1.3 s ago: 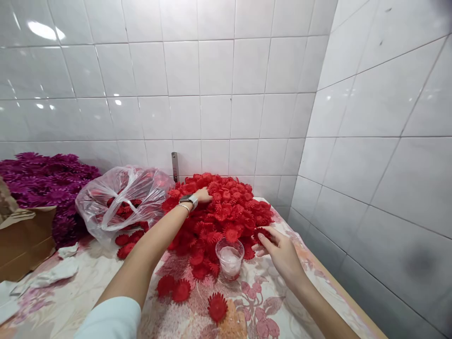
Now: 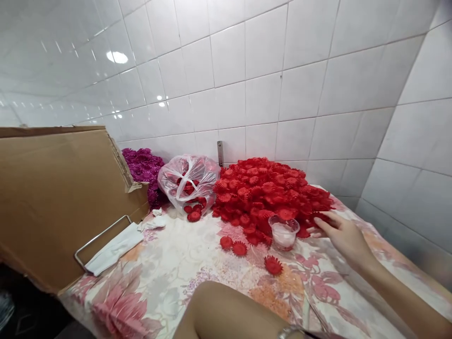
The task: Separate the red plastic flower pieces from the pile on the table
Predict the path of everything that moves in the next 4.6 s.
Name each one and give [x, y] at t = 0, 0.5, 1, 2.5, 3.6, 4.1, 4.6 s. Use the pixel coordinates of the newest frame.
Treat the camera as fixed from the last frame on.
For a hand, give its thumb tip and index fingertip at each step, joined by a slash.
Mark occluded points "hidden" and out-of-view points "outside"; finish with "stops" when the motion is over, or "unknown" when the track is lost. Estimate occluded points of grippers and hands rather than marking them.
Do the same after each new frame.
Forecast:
red plastic flower piece: [273, 266] [273, 266] [273, 266] [261, 264] [268, 257] [264, 263] [260, 259]
right hand: [311, 217]/[310, 216] [309, 219]/[307, 217] [305, 216]/[305, 213] [261, 267]/[248, 265] [270, 261]/[260, 261] [266, 266]/[258, 265] [271, 266]/[257, 258]

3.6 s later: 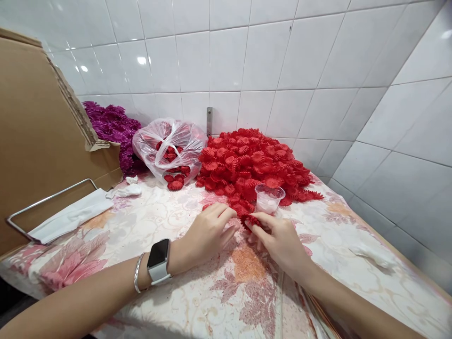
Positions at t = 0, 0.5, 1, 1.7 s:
red plastic flower piece: [249, 221] [247, 226] [244, 222] [247, 230]
left hand: [234, 225]/[236, 221] [243, 228]/[242, 226] [224, 219]/[226, 224] [241, 231]/[249, 231]
right hand: [253, 224]/[243, 225] [249, 228]/[240, 228] [254, 227]/[240, 221] [251, 228]/[246, 237]

